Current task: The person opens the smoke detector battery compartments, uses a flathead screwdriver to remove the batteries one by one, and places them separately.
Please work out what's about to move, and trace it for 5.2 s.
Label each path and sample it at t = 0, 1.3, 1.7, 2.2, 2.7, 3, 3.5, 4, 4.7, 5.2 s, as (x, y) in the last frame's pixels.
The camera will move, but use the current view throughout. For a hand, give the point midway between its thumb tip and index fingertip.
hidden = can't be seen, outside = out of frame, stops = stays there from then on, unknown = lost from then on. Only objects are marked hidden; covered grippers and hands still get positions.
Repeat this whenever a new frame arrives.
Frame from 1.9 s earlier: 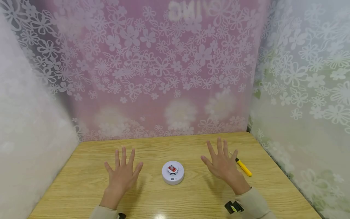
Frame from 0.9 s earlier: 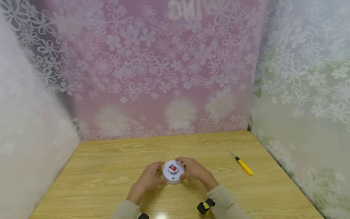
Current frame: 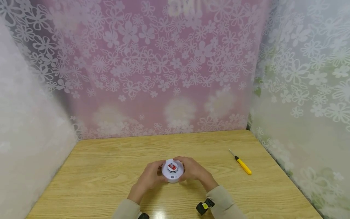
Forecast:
round white smoke detector: (173, 171) (173, 176) (172, 172) (171, 164) (170, 167) (171, 168) (171, 170) (171, 172) stops
left hand: (172, 170) (171, 174) (171, 169) (171, 164) (170, 164) (169, 161) (169, 163) (169, 166) stops
right hand: (179, 170) (177, 174) (177, 169) (176, 161) (178, 158) (179, 158) (177, 163) (178, 166) (177, 169) (178, 170)

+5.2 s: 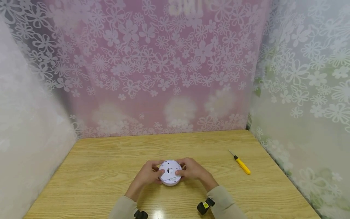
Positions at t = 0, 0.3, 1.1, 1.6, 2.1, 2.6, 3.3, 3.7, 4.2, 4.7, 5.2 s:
white mounting plate: (170, 172) (170, 171) (170, 171) (169, 171) (169, 171) (168, 170) (173, 161) (184, 153) (193, 149) (198, 150) (199, 151)
right hand: (177, 169) (177, 168) (176, 165) (172, 171) (172, 170) (171, 168) (178, 161) (188, 154) (197, 149) (201, 150) (201, 151)

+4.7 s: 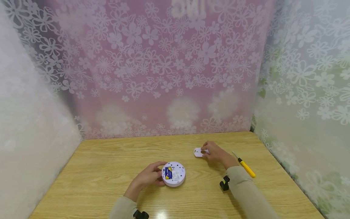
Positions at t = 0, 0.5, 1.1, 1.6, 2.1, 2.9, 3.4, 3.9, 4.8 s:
yellow-handled flathead screwdriver: (245, 166) (245, 166) (245, 166) (245, 166) (244, 165) (234, 161) (212, 158) (197, 157) (188, 165)
blue and yellow battery: (167, 173) (167, 173) (166, 175) (169, 178) (173, 178) stops
right hand: (204, 152) (204, 152) (210, 147) (230, 153) (247, 165) (239, 163) (215, 158) (199, 159) (192, 165)

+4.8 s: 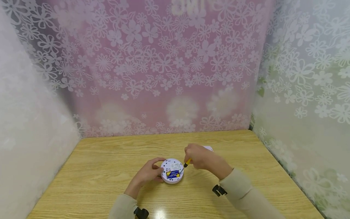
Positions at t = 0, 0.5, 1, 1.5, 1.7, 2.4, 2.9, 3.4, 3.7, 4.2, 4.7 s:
yellow-handled flathead screwdriver: (188, 162) (192, 161) (194, 163) (183, 167) (185, 165) (196, 165) (192, 164) (188, 165) (185, 165) (196, 165) (198, 158)
blue and yellow battery: (173, 176) (173, 176) (173, 176) (175, 177) (174, 177) (174, 177) (175, 177) (175, 178) (175, 177) (175, 177) (200, 173)
right hand: (191, 163) (193, 162) (195, 164) (190, 163) (190, 163) (197, 167) (195, 164) (187, 164) (190, 163) (197, 165) (199, 159)

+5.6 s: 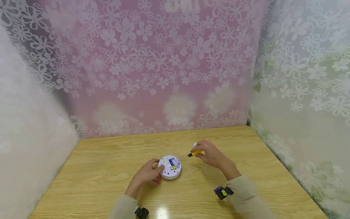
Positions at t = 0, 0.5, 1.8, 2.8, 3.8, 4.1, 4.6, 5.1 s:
yellow-handled flathead screwdriver: (195, 153) (191, 152) (192, 155) (186, 157) (192, 155) (187, 158) (194, 155) (188, 157)
left hand: (167, 164) (167, 163) (169, 165) (171, 166) (172, 166) stops

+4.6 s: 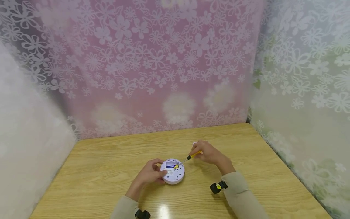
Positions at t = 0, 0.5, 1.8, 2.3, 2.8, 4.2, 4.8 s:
white mounting plate: (195, 144) (195, 144) (195, 144) (195, 144) (195, 144) (188, 152) (168, 166)
yellow-handled flathead screwdriver: (194, 155) (187, 157) (216, 142) (227, 157) (231, 162) stops
right hand: (195, 156) (189, 156) (218, 143) (232, 159) (227, 151) (197, 147) (179, 159)

